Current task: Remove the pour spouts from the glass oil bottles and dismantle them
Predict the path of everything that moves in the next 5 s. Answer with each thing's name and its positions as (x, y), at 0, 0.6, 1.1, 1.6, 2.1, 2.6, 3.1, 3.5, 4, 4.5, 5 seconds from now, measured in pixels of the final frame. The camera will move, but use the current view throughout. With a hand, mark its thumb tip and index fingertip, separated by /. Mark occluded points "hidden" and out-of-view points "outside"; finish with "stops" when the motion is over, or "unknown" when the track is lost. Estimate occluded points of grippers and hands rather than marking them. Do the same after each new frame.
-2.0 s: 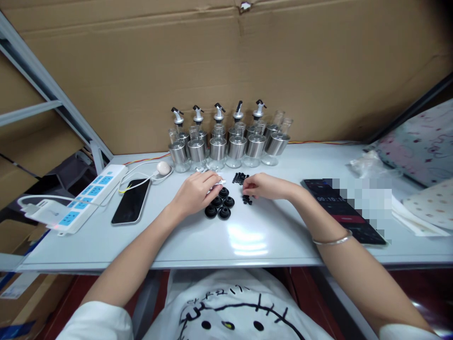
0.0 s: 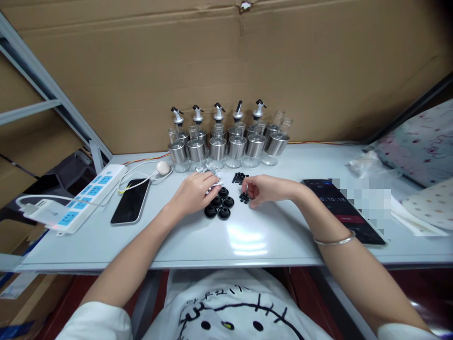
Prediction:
left hand: (219, 187)/(218, 186) (219, 187)/(219, 186) (217, 182)/(218, 179) (223, 186)/(223, 183) (219, 185)/(225, 171) (226, 196)/(223, 182) (225, 194)/(222, 179) (225, 192)/(220, 183) (221, 187)/(219, 189) (220, 187)/(224, 176) (226, 193)/(222, 178)
right hand: (251, 207)/(245, 195) (238, 197)/(241, 198) (245, 204)/(239, 197) (227, 184)/(227, 184) (225, 185)/(229, 180) (224, 193)/(224, 185) (224, 190)/(225, 186) (222, 191)/(222, 189) (224, 194)/(216, 195) (222, 181)/(224, 193) (222, 183)/(232, 192)

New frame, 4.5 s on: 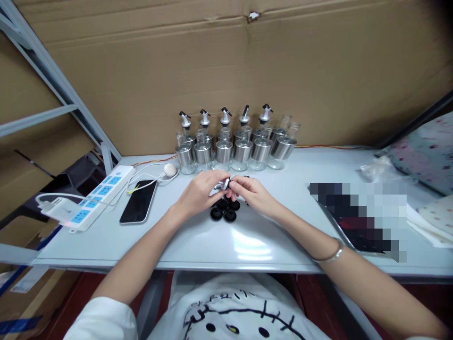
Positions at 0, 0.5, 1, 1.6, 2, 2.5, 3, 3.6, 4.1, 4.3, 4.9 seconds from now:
silver spout cover: (223, 185) (225, 185) (223, 182) (221, 186) (224, 185) (223, 183) (220, 183) (206, 173) stops
black round spout base: (228, 184) (230, 185) (231, 183) (231, 189) (230, 185) (229, 183) (228, 182) (237, 173) (233, 175) (233, 175) (229, 191)
left hand: (226, 189)/(230, 179) (233, 196)/(228, 181) (232, 191)/(228, 182) (230, 190)/(229, 190) (228, 192)/(228, 180) (230, 192)/(226, 177) (228, 189)/(226, 178) (210, 177)/(209, 169) (214, 177)/(211, 170) (215, 179)/(210, 169) (215, 182)/(209, 168)
right hand: (228, 184)/(230, 195) (229, 186)/(238, 194) (232, 187)/(241, 193) (230, 195)/(232, 190) (231, 186)/(232, 183) (229, 187)/(231, 182) (233, 188)/(229, 188) (243, 177)/(237, 177) (240, 178)/(233, 178) (240, 179)/(232, 178) (229, 192)/(227, 189)

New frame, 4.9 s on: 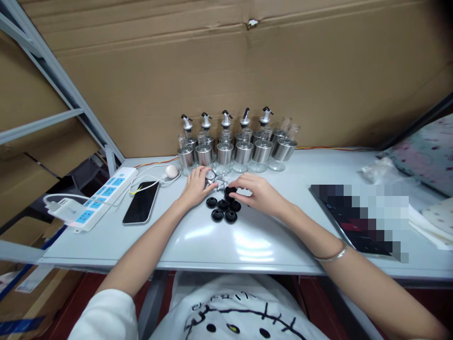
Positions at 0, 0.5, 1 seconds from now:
left hand: (216, 183)/(211, 169) (189, 167)/(190, 171) (175, 173)/(175, 168)

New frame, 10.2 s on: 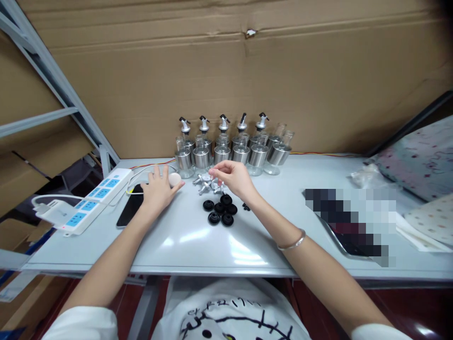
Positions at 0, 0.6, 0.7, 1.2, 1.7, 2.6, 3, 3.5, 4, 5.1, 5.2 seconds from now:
white round corded device: (174, 178) (176, 178) (176, 178) (178, 178) (177, 180) (166, 173) (168, 165) stops
glass oil bottle with steel sleeve: (258, 144) (258, 144) (258, 144) (258, 144) (258, 144) (258, 144) (258, 144) (258, 144) (257, 143) (283, 150) (276, 159)
silver and black pour spout: (262, 121) (262, 121) (262, 121) (262, 121) (262, 121) (262, 121) (262, 121) (262, 121) (261, 119) (316, 102) (288, 130)
left hand: (182, 181)/(168, 166) (177, 185)/(181, 176) (178, 184)/(182, 174) (181, 185)/(184, 170) (182, 187)/(183, 172) (172, 178)/(169, 166) (174, 169)/(171, 159) (187, 173)/(187, 174) (197, 181)/(199, 183) (200, 175)/(204, 172) (208, 167)/(209, 163)
right hand: (206, 170)/(212, 174) (196, 175)/(206, 177) (195, 176)/(203, 177) (186, 175)/(186, 176) (188, 176)/(185, 178) (218, 165)/(211, 165) (242, 164)/(237, 163) (259, 152)/(255, 149) (258, 124)/(265, 111) (296, 126)/(308, 87) (270, 150)/(279, 116)

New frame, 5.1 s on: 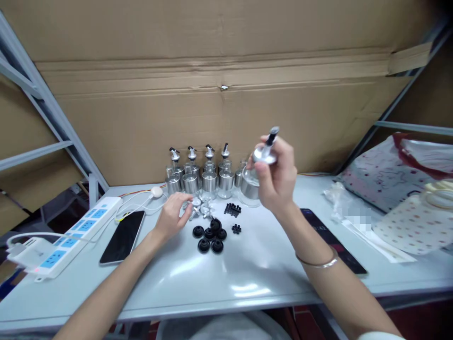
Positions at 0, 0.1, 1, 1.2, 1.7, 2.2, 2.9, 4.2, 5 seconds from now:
glass oil bottle with steel sleeve: (253, 181) (250, 188) (246, 198) (247, 198) (246, 197) (249, 182) (242, 173) stops
silver and black pour spout: (266, 149) (254, 166) (240, 194) (244, 194) (241, 193) (218, 186) (208, 206) (211, 209) (216, 214)
left hand: (189, 202)/(192, 199) (195, 195)/(197, 190) (238, 192)/(226, 201) (243, 193)/(228, 198) (239, 196)/(225, 196) (220, 188)/(211, 193) (212, 206)/(206, 217) (219, 219)/(207, 191) (221, 220)/(222, 215)
right hand: (259, 163)/(262, 137) (245, 179)/(247, 154) (232, 201)/(246, 174) (236, 199)/(236, 183) (232, 195)/(234, 186) (253, 157)/(253, 162) (238, 161)/(245, 157) (214, 214)/(211, 195) (221, 207)/(223, 208)

